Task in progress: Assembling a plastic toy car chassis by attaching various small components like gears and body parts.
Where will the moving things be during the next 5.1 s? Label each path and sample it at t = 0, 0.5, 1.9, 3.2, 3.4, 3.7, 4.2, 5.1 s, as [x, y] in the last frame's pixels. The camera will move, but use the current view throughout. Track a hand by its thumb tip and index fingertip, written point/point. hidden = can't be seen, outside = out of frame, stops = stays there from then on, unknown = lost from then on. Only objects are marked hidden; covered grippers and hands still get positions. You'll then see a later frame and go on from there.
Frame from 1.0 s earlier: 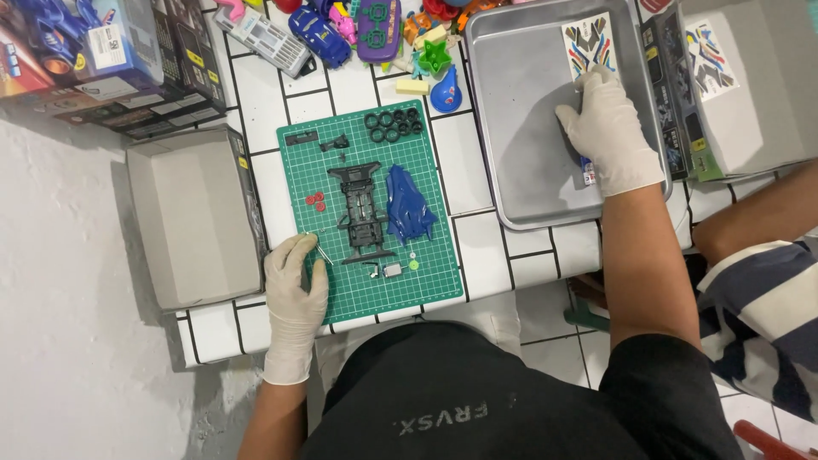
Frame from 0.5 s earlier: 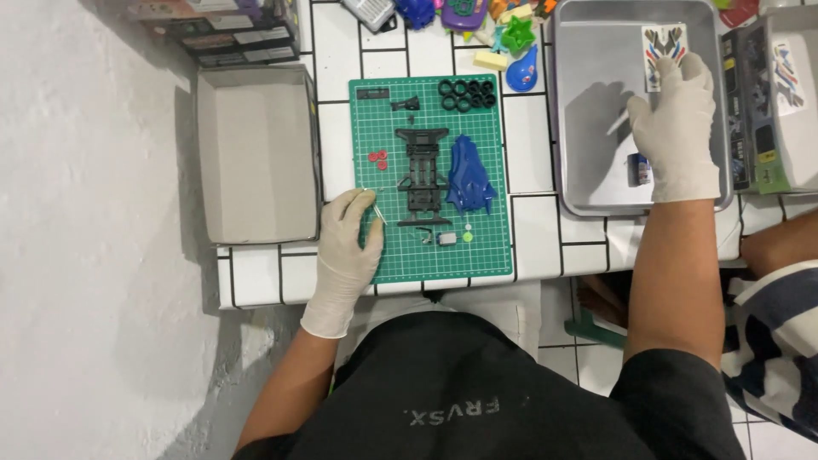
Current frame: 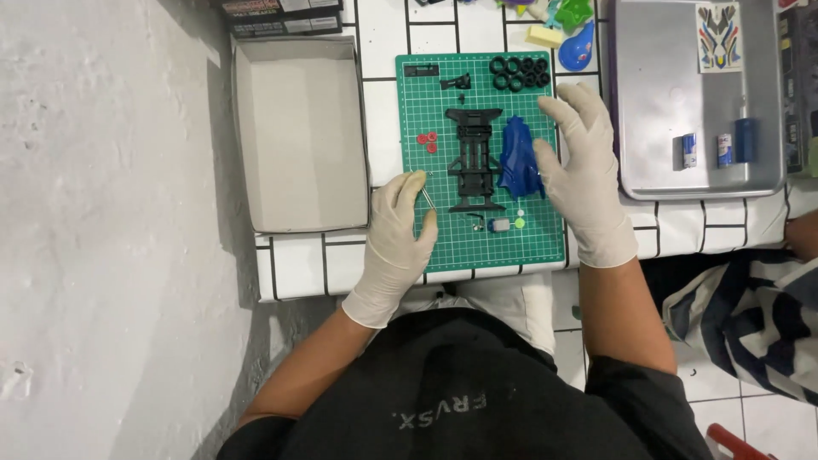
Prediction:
small red plastic roller: [432, 135] [432, 135] [514, 109] stops
left hand: [425, 210]/[424, 176] [439, 214]/[433, 179] [496, 214]/[491, 161] stops
right hand: [544, 139]/[542, 102] [462, 147]/[447, 134] [518, 112]/[511, 98] [515, 114]/[507, 106] stops

